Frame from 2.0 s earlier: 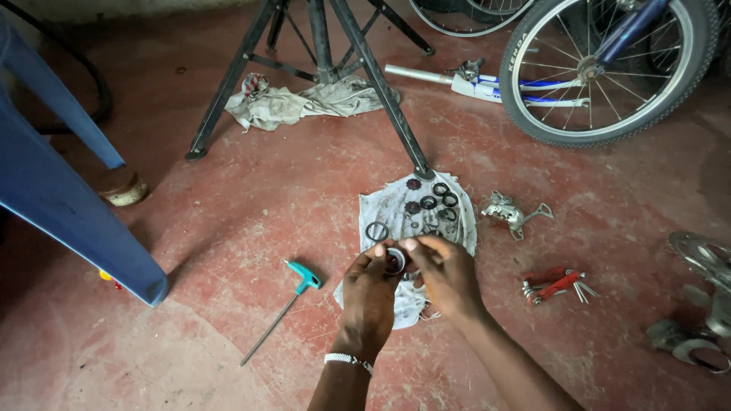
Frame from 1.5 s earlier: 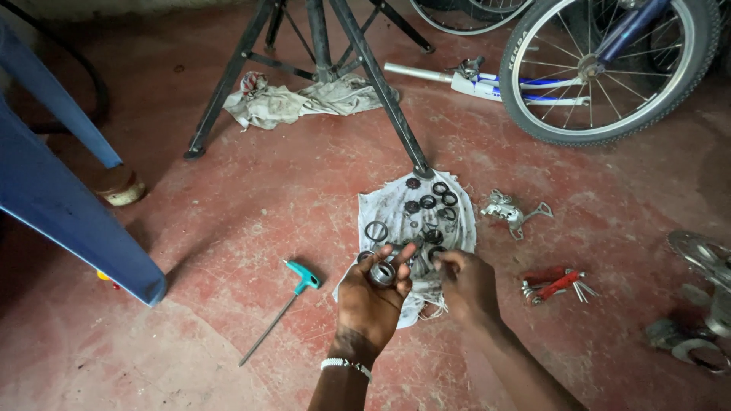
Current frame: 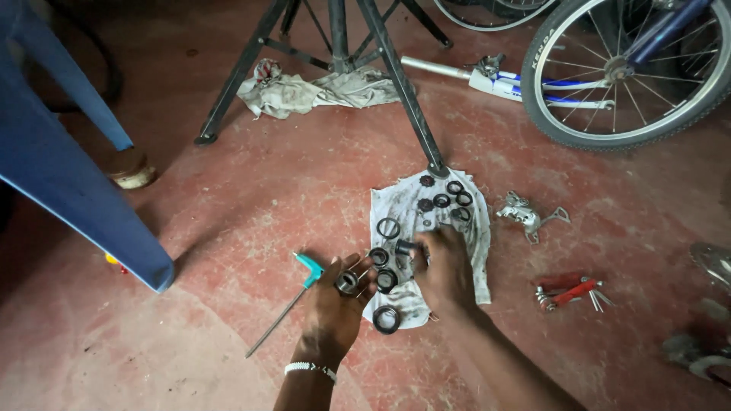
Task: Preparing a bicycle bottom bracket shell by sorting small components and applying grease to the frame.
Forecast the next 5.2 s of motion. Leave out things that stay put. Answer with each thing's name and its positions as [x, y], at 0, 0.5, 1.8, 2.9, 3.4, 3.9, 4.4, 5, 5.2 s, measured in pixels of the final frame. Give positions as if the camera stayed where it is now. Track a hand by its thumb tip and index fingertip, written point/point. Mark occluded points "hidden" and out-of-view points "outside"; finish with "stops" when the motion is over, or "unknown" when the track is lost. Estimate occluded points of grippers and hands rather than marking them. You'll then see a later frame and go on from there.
silver bottom bracket cup: [347, 283] [371, 258] [373, 242] [377, 247] [386, 245] [395, 244] [368, 252] [365, 275] [365, 277]
black plastic sleeve tube: [409, 248] [413, 232] [399, 243] [404, 251] [408, 242] [416, 246] [429, 234] [405, 256] [388, 263]
left hand: [341, 259]/[358, 258] [360, 246]/[379, 230] [367, 230]/[381, 208] [373, 232]/[391, 210] [386, 223]/[402, 210] [390, 223]/[407, 244] [361, 232]/[377, 238] [368, 253]/[367, 253] [368, 259]/[368, 255]
right hand: [411, 254]/[413, 243] [411, 248]/[413, 227] [395, 249]/[388, 225] [404, 256]/[393, 233] [413, 243]/[405, 226] [421, 233]/[418, 244] [436, 223]/[425, 222] [389, 269]/[393, 242] [377, 275]/[372, 243]

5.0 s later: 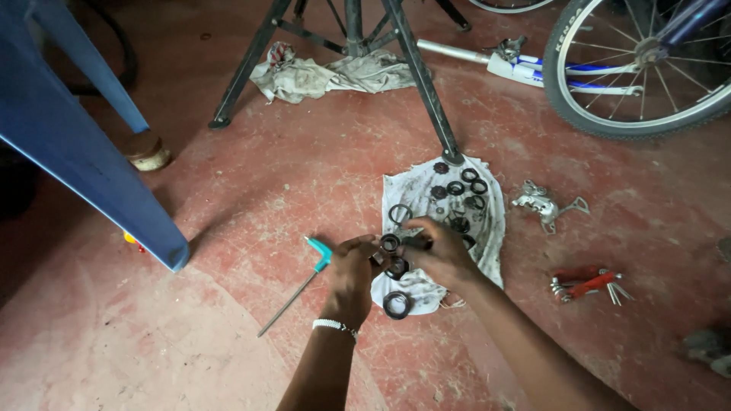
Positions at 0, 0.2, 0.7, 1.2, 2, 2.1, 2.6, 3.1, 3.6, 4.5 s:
silver bottom bracket cup: [376, 261] [375, 263] hidden hidden [388, 235] [387, 232] [385, 232] [382, 236] [382, 238] [390, 232]
black plastic sleeve tube: [417, 242] [400, 250] [432, 241] [442, 235] [446, 211] [446, 208] [446, 212] [442, 219] [440, 220] [449, 215]
silver bottom bracket cup: [389, 243] [388, 243] [408, 237] [415, 233] [415, 213] [417, 211] [415, 212] [412, 220] [411, 222] [425, 213]
left hand: [379, 239]/[378, 240] [378, 245]/[378, 241] [386, 251]/[396, 235] [410, 221]/[410, 220] [417, 226]/[412, 196] [419, 225]/[414, 192] [416, 226]/[412, 192] [413, 236]/[412, 202] [413, 231]/[417, 206] [434, 237]/[417, 191]
right hand: [400, 255]/[404, 228] [387, 261]/[384, 229] [409, 244]/[407, 214] [419, 244]/[418, 208] [433, 227]/[430, 198] [431, 226]/[429, 196] [429, 231]/[427, 200] [427, 238]/[422, 211] [434, 238]/[427, 215] [438, 231]/[435, 197]

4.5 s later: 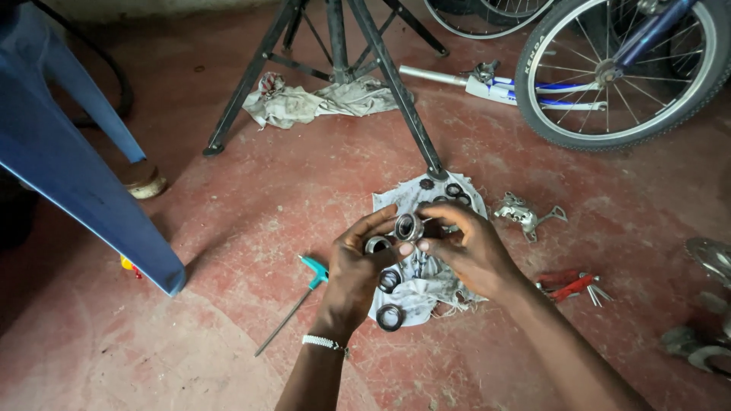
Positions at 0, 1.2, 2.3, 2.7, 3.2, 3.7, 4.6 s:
black plastic sleeve tube: [431, 228] [437, 231] [414, 269] [424, 151] hidden hidden hidden
silver bottom bracket cup: [408, 227] [458, 224] [432, 258] [433, 166] outside hidden hidden
left hand: [417, 249]/[400, 207] [380, 249]/[360, 241] [387, 250]/[386, 246] [393, 138]/[402, 176] unknown
right hand: [421, 243]/[417, 212] [443, 236]/[459, 218] [422, 271]/[426, 242] [399, 182]/[382, 154] unknown

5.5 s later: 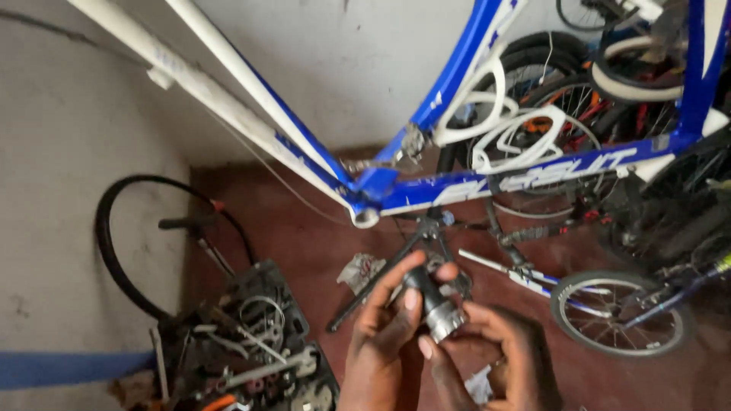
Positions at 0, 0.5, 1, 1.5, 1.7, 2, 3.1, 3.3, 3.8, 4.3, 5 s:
black plastic sleeve tube: [423, 288] [372, 223] [360, 211] hidden hidden hidden hidden hidden hidden hidden hidden
silver bottom bracket cup: [444, 321] [384, 245] [368, 226] [359, 214] [362, 215] [362, 216] [355, 213] [356, 215] [358, 215] stops
left hand: [419, 291]/[424, 251] [330, 245]/[330, 220] [312, 168]/[336, 153] [330, 186]/[342, 178] [332, 187]/[342, 181] [327, 182]/[344, 175] [328, 185]/[343, 177] [330, 187]/[346, 180] stops
right hand: [426, 331]/[465, 301] [367, 253]/[402, 237] [353, 237]/[383, 218] [344, 224]/[369, 212] [348, 216]/[370, 216] [378, 207]/[350, 235] [361, 208]/[371, 219] [357, 205]/[362, 220] [367, 202]/[374, 216] [372, 203]/[350, 231] [343, 216]/[375, 210]

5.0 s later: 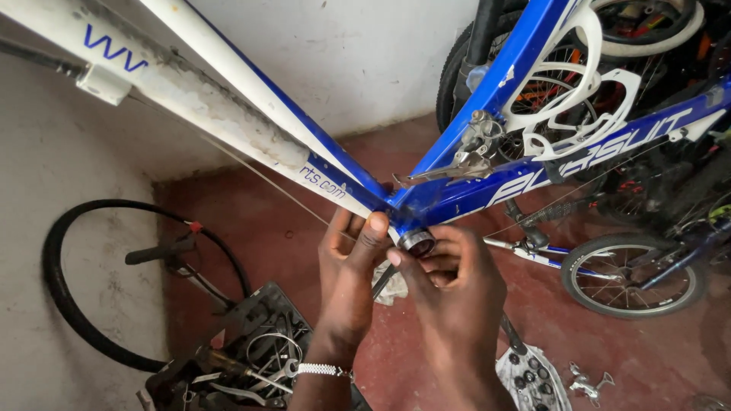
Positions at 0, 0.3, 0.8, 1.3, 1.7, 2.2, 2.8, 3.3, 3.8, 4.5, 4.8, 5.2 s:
black plastic sleeve tube: hidden hidden hidden hidden hidden hidden hidden hidden hidden hidden [418, 249] [485, 319]
silver bottom bracket cup: [417, 242] [415, 244] [412, 245] [421, 243] [419, 244] [420, 243] [412, 248] [420, 245] [421, 245] [418, 250] [427, 276] [491, 350]
left hand: [386, 217]/[389, 198] [385, 218]/[390, 192] [386, 217]/[390, 195] [386, 221]/[387, 197] [385, 219]/[386, 206] [387, 219]/[389, 205] [385, 220]/[388, 203] [388, 220]/[390, 198] [386, 220]/[387, 212] [384, 218]/[391, 207] [386, 219]/[393, 209] [400, 291]/[419, 282]
right hand: [394, 250]/[427, 232] [438, 228]/[416, 249] [420, 231]/[404, 242] [401, 242]/[415, 241] [431, 232]/[404, 258] [396, 247]/[420, 250] [415, 231]/[401, 267] [399, 250]/[419, 234] [406, 239]/[414, 256] [446, 229]/[400, 279] [432, 253]/[423, 273] [497, 333]/[481, 345]

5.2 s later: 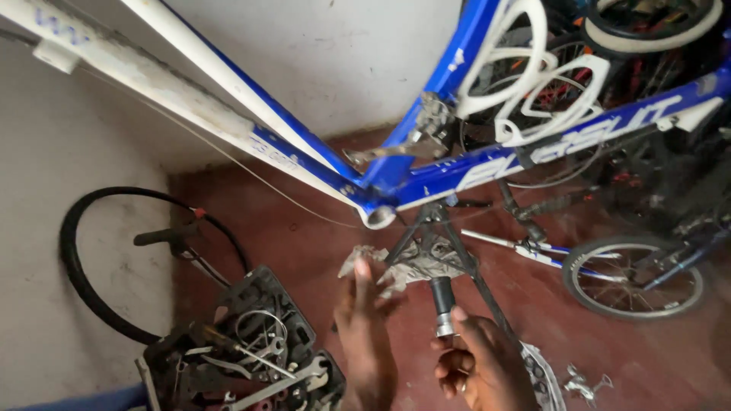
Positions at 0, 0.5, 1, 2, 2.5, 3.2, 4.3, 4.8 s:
black plastic sleeve tube: [442, 295] outside outside outside hidden hidden hidden hidden
silver bottom bracket cup: [448, 325] outside outside outside hidden hidden hidden hidden
jar of red grease: hidden hidden hidden hidden hidden outside hidden [506, 385]
left hand: [359, 264]/[385, 260] outside outside unknown
right hand: [459, 312]/[447, 325] outside outside unknown

